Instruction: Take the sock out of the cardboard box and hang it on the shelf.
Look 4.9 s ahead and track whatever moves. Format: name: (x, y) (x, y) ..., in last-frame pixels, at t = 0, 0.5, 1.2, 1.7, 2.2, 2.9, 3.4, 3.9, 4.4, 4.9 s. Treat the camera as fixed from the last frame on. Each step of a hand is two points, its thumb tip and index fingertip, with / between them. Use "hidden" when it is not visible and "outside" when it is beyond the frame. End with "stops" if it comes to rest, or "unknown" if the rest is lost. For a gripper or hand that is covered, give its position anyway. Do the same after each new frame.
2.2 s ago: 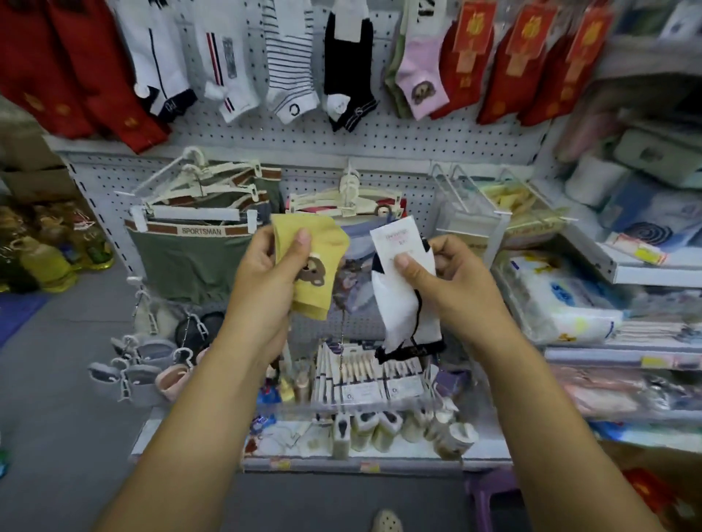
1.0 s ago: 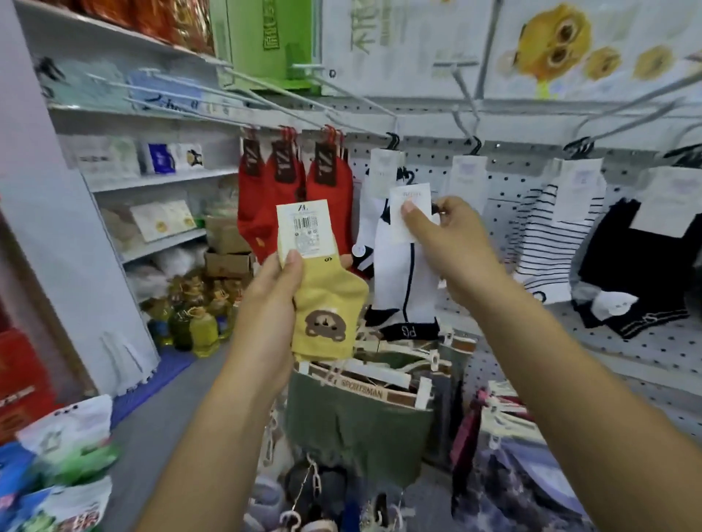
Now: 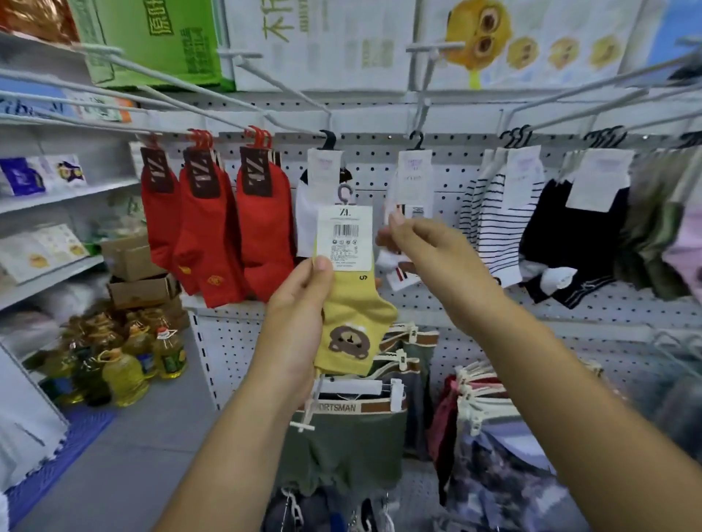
yellow bear sock: (350, 298) outside outside outside outside outside outside outside hidden hidden
left hand: (327, 257)/(345, 251) (673, 324)/(657, 307) outside outside/(700, 119) outside outside outside/(700, 110) outside outside outside
right hand: (390, 214)/(379, 237) outside/(701, 253) outside outside outside outside outside outside unknown

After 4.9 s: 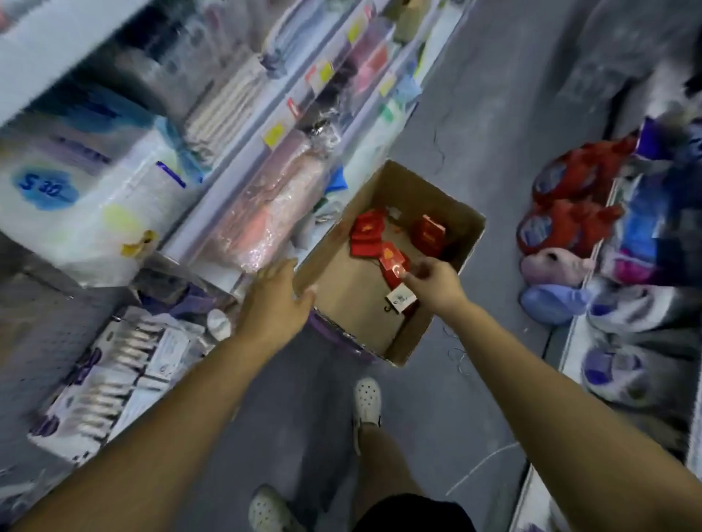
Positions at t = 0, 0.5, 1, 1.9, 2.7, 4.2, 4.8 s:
red sock with red and gold tag: (394, 267) (392, 258) (397, 263) (361, 275) (342, 267) hidden hidden
red sock with red and gold tag: (429, 235) (429, 235) (429, 235) (429, 235) (407, 274) outside hidden
left hand: (314, 287)/(296, 282) (328, 260)/(309, 255) (327, 258)/(311, 256) (335, 254)/(312, 247) (337, 258)/(324, 263) unknown
right hand: (399, 273)/(407, 272) (385, 256)/(396, 256) (401, 256)/(417, 262) (375, 262)/(375, 269) (393, 280)/(386, 276) unknown

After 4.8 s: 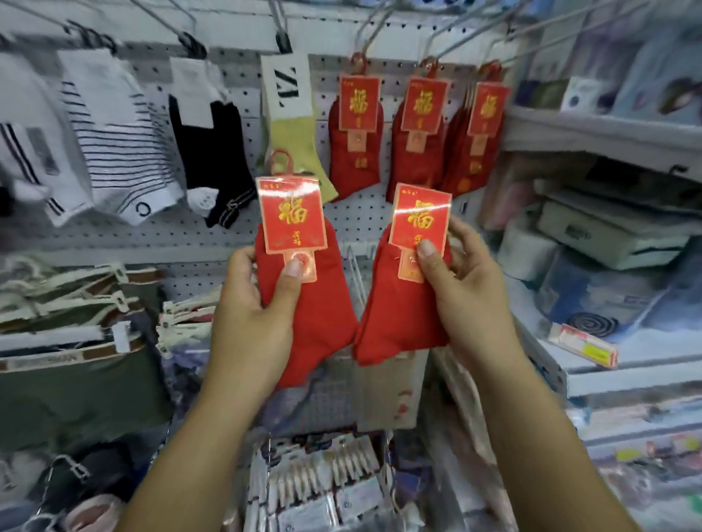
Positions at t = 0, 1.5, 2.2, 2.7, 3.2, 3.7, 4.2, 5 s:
red sock with red and gold tag: (304, 285) (424, 190) (425, 154) hidden hidden hidden hidden hidden
red sock with red and gold tag: (406, 283) (419, 192) (413, 158) (416, 150) (416, 150) hidden hidden hidden
left hand: (297, 255)/(290, 251) (418, 155)/(412, 147) (394, 80)/(379, 38) (404, 147)/(385, 88) (507, 481)/(498, 416) outside outside outside
right hand: (423, 243)/(435, 217) (457, 131)/(451, 117) (442, 101)/(456, 65) (461, 156)/(493, 113) outside/(625, 512) outside outside outside

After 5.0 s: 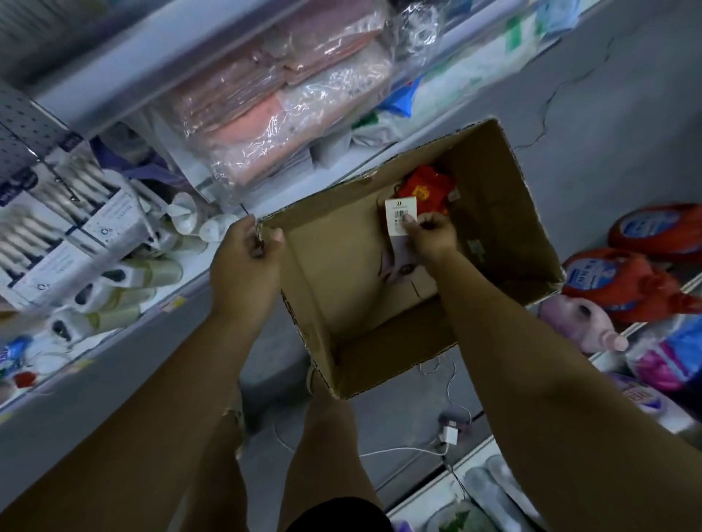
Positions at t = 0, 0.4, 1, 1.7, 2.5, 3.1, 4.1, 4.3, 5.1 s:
lilac bear sock: (401, 241) (398, 230) (306, 441) outside outside hidden hidden hidden hidden
red sock with brown ZL tag: (428, 190) (390, 214) (227, 458) outside hidden hidden hidden hidden hidden
left hand: (276, 228)/(257, 215) (273, 234)/(254, 216) (174, 465)/(252, 388) unknown
right hand: (403, 223)/(413, 226) (405, 215)/(413, 220) (308, 421)/(310, 403) unknown

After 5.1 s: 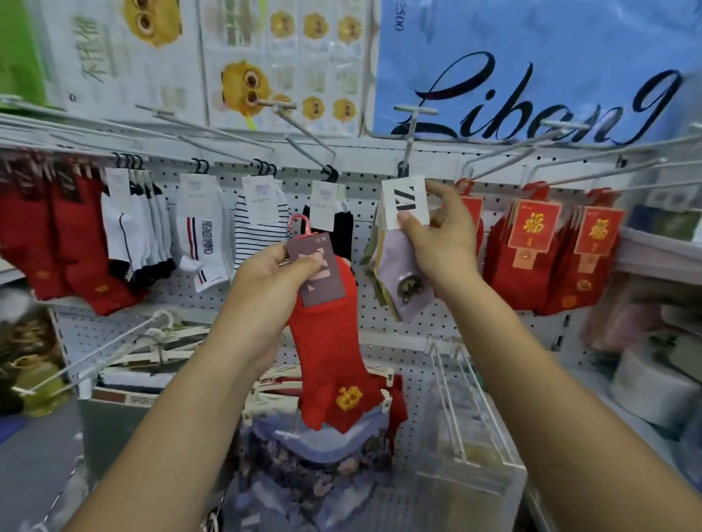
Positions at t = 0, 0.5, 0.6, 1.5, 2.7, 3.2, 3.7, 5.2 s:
red sock with brown ZL tag: (329, 335) (338, 329) (349, 331) (110, 328) (4, 239) (18, 235) (19, 226) (19, 226)
left hand: (317, 258)/(326, 250) (339, 256)/(345, 246) (352, 258)/(359, 248) outside/(3, 242) outside outside (1, 226)/outside (46, 198)/(42, 183)
right hand: (405, 212)/(422, 184) (423, 233)/(436, 208) (422, 252)/(426, 236) (61, 257)/(77, 262) outside outside (38, 230)/(31, 183) (65, 180)/(74, 178)

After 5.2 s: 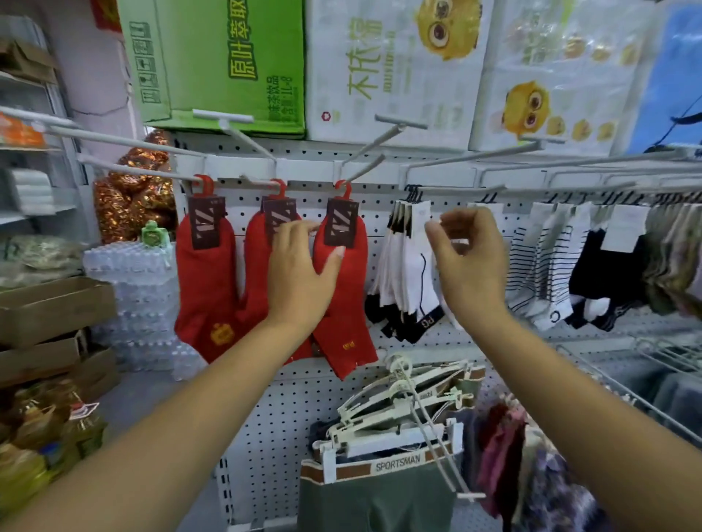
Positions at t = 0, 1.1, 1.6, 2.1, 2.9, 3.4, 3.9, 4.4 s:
left hand: (337, 246)/(316, 226) (434, 270)/(424, 234) (457, 283)/(444, 250) (588, 237)/(538, 221) (558, 214)/(526, 209) (567, 237)/(547, 234) outside/(681, 205) outside/(688, 217)
right hand: (428, 224)/(441, 221) (486, 237)/(492, 218) (502, 261)/(503, 235) (686, 255)/(687, 249) (619, 219)/(603, 222) (671, 243)/(661, 228) outside outside

